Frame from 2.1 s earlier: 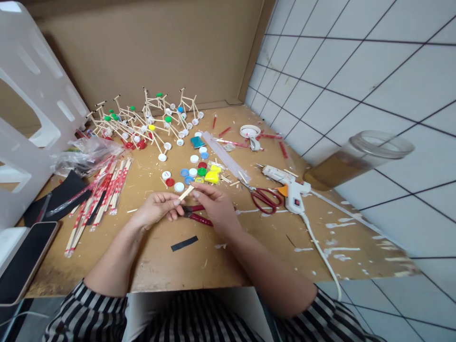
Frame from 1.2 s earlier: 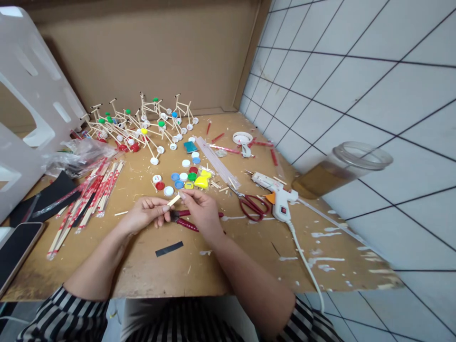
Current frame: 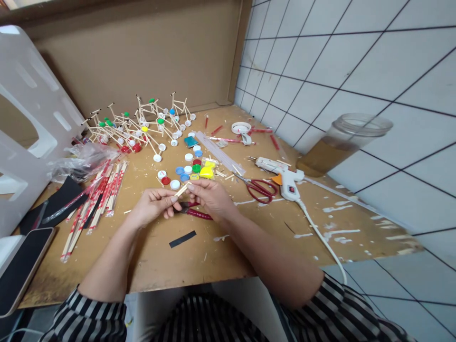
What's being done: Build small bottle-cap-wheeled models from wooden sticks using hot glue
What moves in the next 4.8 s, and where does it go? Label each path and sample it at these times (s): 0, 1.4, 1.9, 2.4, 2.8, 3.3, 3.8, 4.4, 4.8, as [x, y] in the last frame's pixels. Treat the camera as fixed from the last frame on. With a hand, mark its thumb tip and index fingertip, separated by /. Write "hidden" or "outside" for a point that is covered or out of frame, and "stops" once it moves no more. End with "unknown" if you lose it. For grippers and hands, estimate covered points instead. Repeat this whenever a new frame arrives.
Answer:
left hand: [183, 199]/[183, 198] [182, 198]/[182, 201] [181, 197]/[175, 204] [183, 196]/[174, 202] [182, 196]/[174, 203] [181, 195]/[176, 200] stops

